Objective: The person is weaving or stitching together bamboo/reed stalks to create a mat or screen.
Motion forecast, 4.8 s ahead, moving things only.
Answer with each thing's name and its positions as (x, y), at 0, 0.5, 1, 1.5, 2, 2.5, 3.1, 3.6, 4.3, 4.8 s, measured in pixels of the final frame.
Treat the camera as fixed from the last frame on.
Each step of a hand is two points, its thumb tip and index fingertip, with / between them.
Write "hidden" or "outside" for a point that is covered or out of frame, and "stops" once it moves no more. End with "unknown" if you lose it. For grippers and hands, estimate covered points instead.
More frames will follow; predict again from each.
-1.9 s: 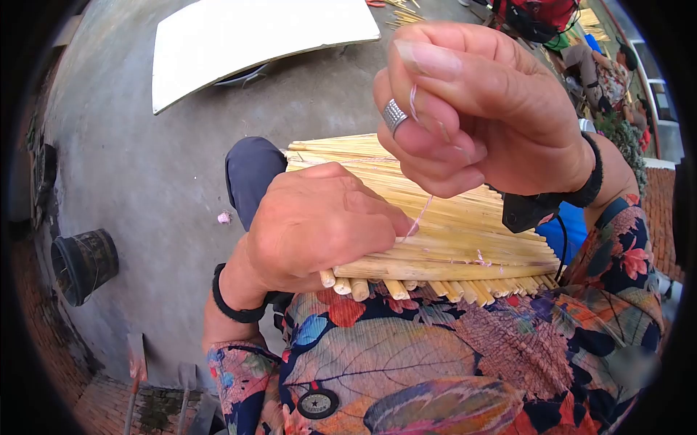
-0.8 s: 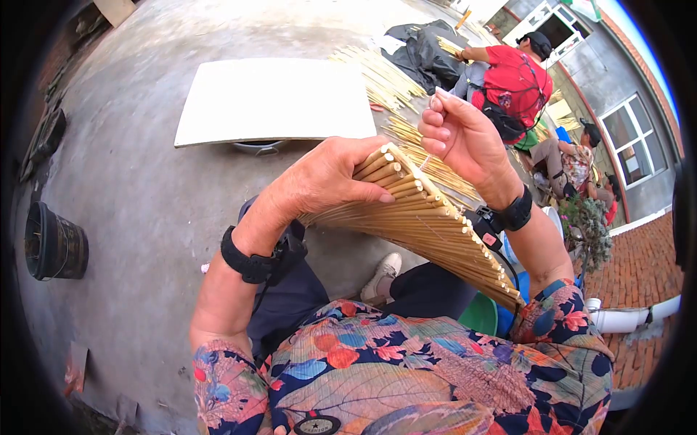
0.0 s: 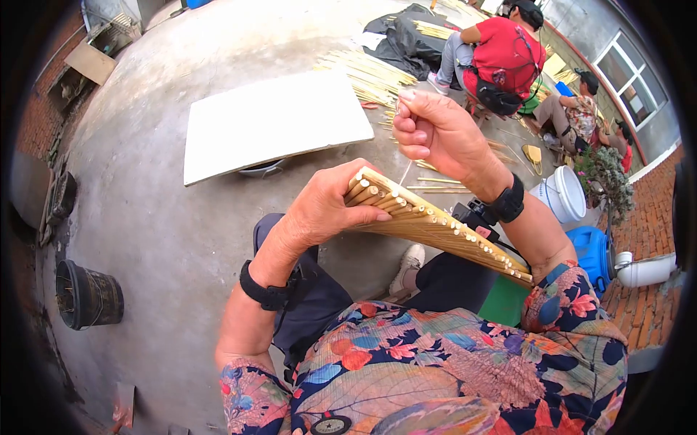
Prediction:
stitched reed stalk mat: (430, 223) (446, 229) (437, 244) (414, 266) (398, 273) (395, 277) (391, 277) (407, 277) (400, 253) (408, 243)
needle with pink-white thread: (405, 174) (420, 172) (428, 185) (437, 237) (456, 272) (469, 292) (471, 255) (484, 164) (487, 131) (486, 147)
left hand: (380, 216)/(377, 184) (392, 220)/(391, 195) (371, 240)/(371, 216) (359, 283)/(355, 268) (355, 299)/(352, 288) (357, 304)/(355, 295) (358, 302)/(355, 289) (361, 271)/(357, 250) (361, 246)/(357, 220) (359, 239)/(358, 214)
right hand: (411, 90)/(409, 111) (425, 99)/(425, 121) (466, 146)/(465, 148) (524, 162)/(525, 164) (551, 152)/(549, 148) (568, 123)/(570, 126) (568, 112)/(569, 111) (587, 90)/(580, 78) (589, 79)/(585, 67) (596, 106)/(590, 94)

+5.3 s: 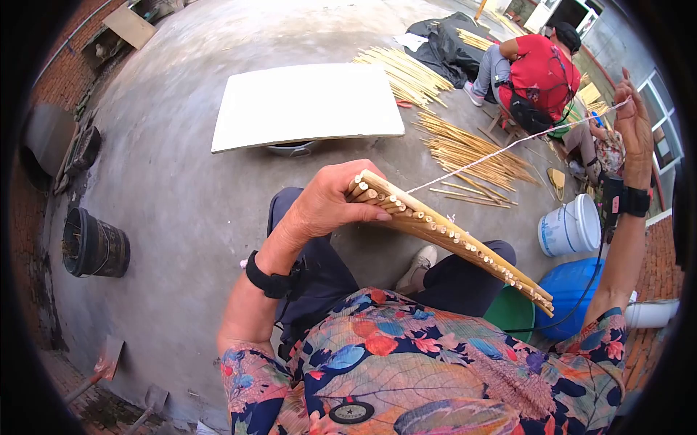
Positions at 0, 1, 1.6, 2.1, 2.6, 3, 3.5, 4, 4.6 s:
stitched reed stalk mat: (441, 231) (410, 260) (410, 259) (410, 260) (410, 259) (411, 262) (447, 242) (433, 223) (416, 226)
needle with pink-white thread: (517, 142) (400, 266) (403, 262) (401, 265) (401, 264) (402, 271) (431, 194) (445, 175) (438, 181)
left hand: (380, 218)/(385, 192) (375, 292)/(377, 276) (372, 292)/(375, 278) (372, 293)/(376, 278) (375, 291)/(376, 277) (379, 289)/(381, 273) (409, 242)/(406, 216) (413, 202)/(419, 171) (400, 211)/(400, 186)
right hand: (634, 91)/(618, 68) (432, 291)/(406, 285) (431, 284)/(408, 283) (432, 286)/(408, 286) (431, 285)/(406, 285) (439, 286)/(417, 287) (464, 218)/(443, 214) (461, 179)/(444, 170) (461, 174)/(444, 168)

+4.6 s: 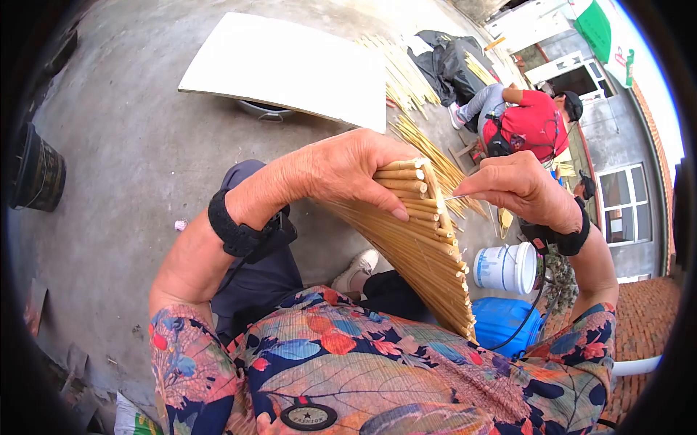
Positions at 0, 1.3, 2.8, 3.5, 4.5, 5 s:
stitched reed stalk mat: (414, 239) (407, 255) (418, 245) (468, 169) (437, 148) (435, 152)
needle with pink-white thread: (449, 198) (440, 212) (406, 218) (453, 141) (528, 154) (439, 188)
left hand: (401, 218)/(407, 190) (394, 234)/(410, 208) (403, 215)/(414, 187) (462, 141)/(453, 126) (414, 84)/(404, 73) (413, 101)/(403, 84)
right hand: (475, 199)/(461, 187) (456, 216)/(440, 205) (448, 207)/(444, 194) (524, 146)/(519, 123) (532, 190)/(528, 182) (512, 235)/(505, 237)

